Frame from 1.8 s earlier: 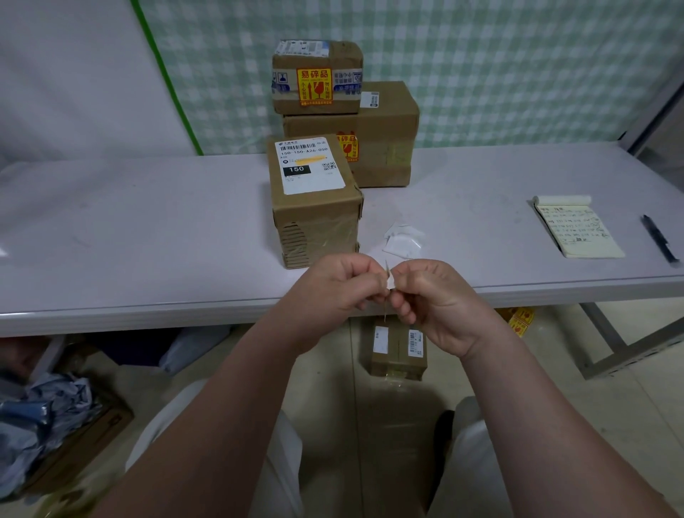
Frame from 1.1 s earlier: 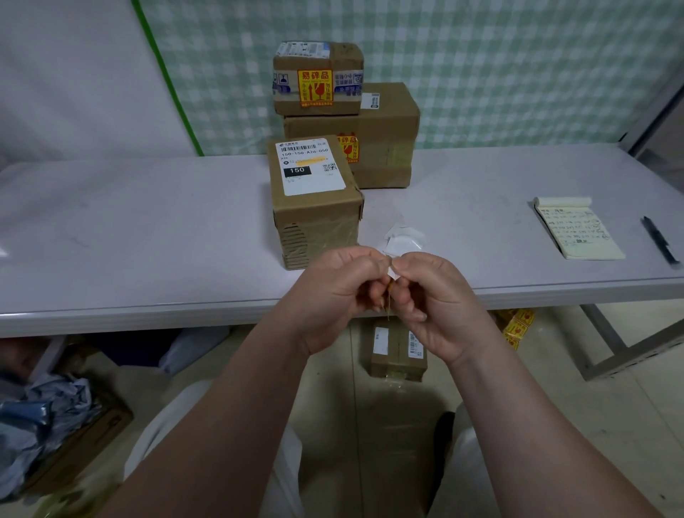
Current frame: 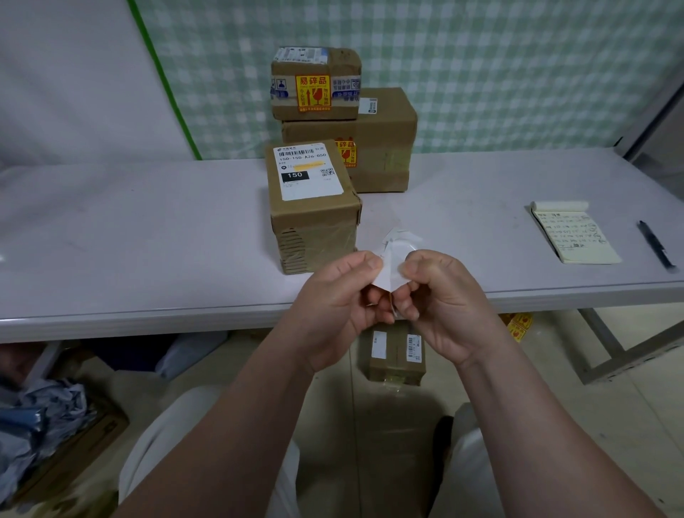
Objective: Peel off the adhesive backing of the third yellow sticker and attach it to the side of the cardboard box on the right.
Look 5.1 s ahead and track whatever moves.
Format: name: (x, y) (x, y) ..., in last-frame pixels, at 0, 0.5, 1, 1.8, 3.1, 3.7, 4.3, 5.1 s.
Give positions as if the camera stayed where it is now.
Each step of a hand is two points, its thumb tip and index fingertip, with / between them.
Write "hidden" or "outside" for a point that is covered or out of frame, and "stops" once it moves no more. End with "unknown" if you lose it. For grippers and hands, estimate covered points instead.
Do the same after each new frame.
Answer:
white sticker backing paper: (390, 273) (392, 288) (396, 287) (394, 270) (390, 268) (391, 254) (399, 242) (401, 262)
left hand: (384, 261)/(400, 284) (389, 268)/(396, 286) (399, 258)/(400, 280) (379, 250)/(396, 260) (371, 233)/(396, 249) (360, 224)/(387, 241) (405, 251)/(413, 275) (392, 269)/(410, 251)
right hand: (398, 273)/(410, 291) (388, 257)/(386, 289) (391, 255)/(389, 284) (406, 254)/(403, 280) (398, 242)/(391, 272) (385, 252)/(370, 264) (402, 238)/(392, 271) (425, 236)/(396, 251)

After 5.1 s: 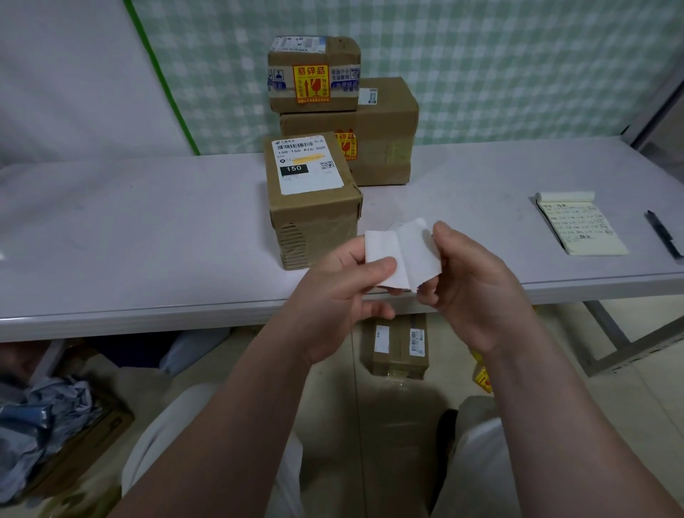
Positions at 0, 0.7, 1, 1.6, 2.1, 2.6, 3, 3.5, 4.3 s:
yellow fragile sticker: hidden hidden hidden (392, 231) (386, 237) (379, 243) (374, 247) (391, 229) (399, 221)
white sticker backing paper: (403, 256) (404, 265) (399, 256) (401, 252) (411, 247) (402, 244) (399, 242) (392, 237) (401, 234)
left hand: (394, 263)/(413, 244) (402, 278)/(399, 245) (407, 275)/(410, 245) (390, 236)/(397, 248) (379, 237)/(394, 249) (376, 246)/(393, 241) (381, 252)/(396, 236) (375, 233)/(393, 232) (370, 226)/(393, 221)
right hand: (428, 229)/(398, 245) (396, 254)/(398, 258) (395, 248)/(402, 254) (405, 236)/(418, 256) (424, 234)/(433, 248) (396, 239)/(401, 236) (393, 235)/(387, 239) (398, 231)/(396, 246) (403, 228)/(407, 238)

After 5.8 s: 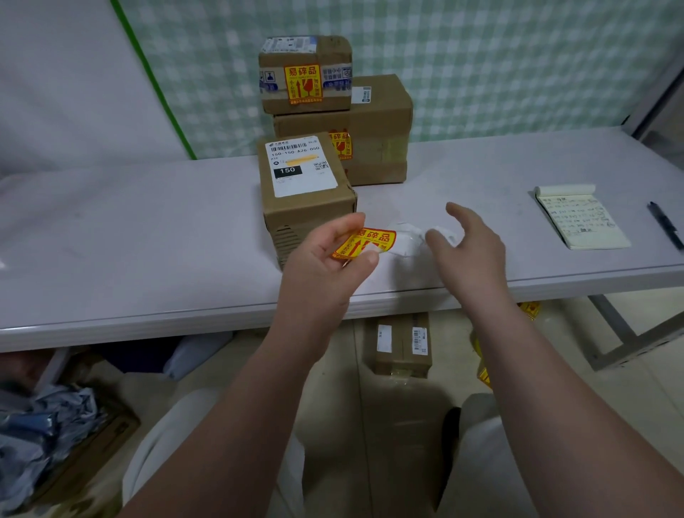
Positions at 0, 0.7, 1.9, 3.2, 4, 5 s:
yellow fragile sticker: (364, 244) (355, 263) (317, 248) (314, 234) (316, 237) (320, 225)
torn cardboard box with white 150 label: (308, 200) (308, 200) (308, 200) (313, 217) (316, 219) (320, 218)
left hand: (375, 254)/(366, 215) (376, 288)/(357, 228) (297, 243)/(303, 246) (288, 212)/(291, 223) (290, 214)/(290, 228) (292, 199)/(265, 191)
right hand: (435, 227)/(450, 198) (369, 259)/(373, 259) (329, 233)/(327, 237) (337, 208)/(337, 215) (337, 214)/(341, 220) (341, 198)/(355, 189)

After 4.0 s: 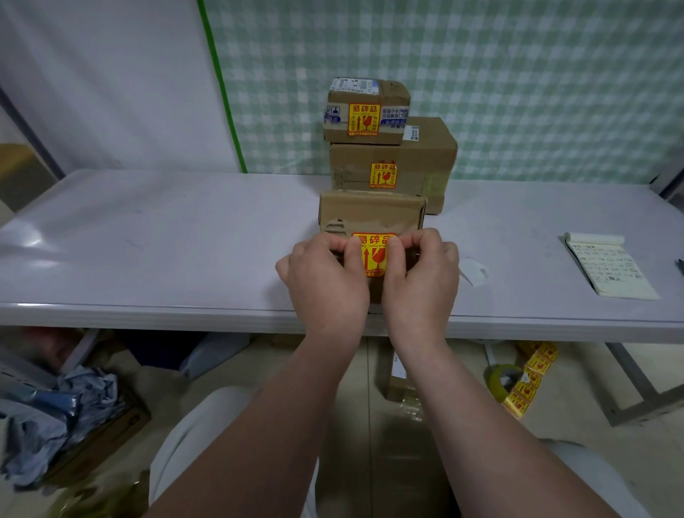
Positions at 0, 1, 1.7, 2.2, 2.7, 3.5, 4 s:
yellow fragile sticker: (373, 254) (377, 244) (385, 238) (379, 247) (390, 244) (486, 107) (449, 115)
torn cardboard box with white 150 label: (372, 238) (375, 238) (382, 234) (377, 242) (387, 238) (490, 82) (448, 96)
left hand: (353, 231)/(351, 244) (358, 218)/(331, 208) (385, 256)/(342, 194) (371, 224)/(340, 199) (382, 257)/(363, 191) (446, 93)/(457, 29) (333, 69)/(312, 66)
right hand: (393, 236)/(397, 242) (400, 222)/(410, 216) (381, 239)/(406, 213) (391, 219)/(415, 203) (390, 246)/(406, 211) (490, 100)/(538, 50) (448, 114)/(477, 83)

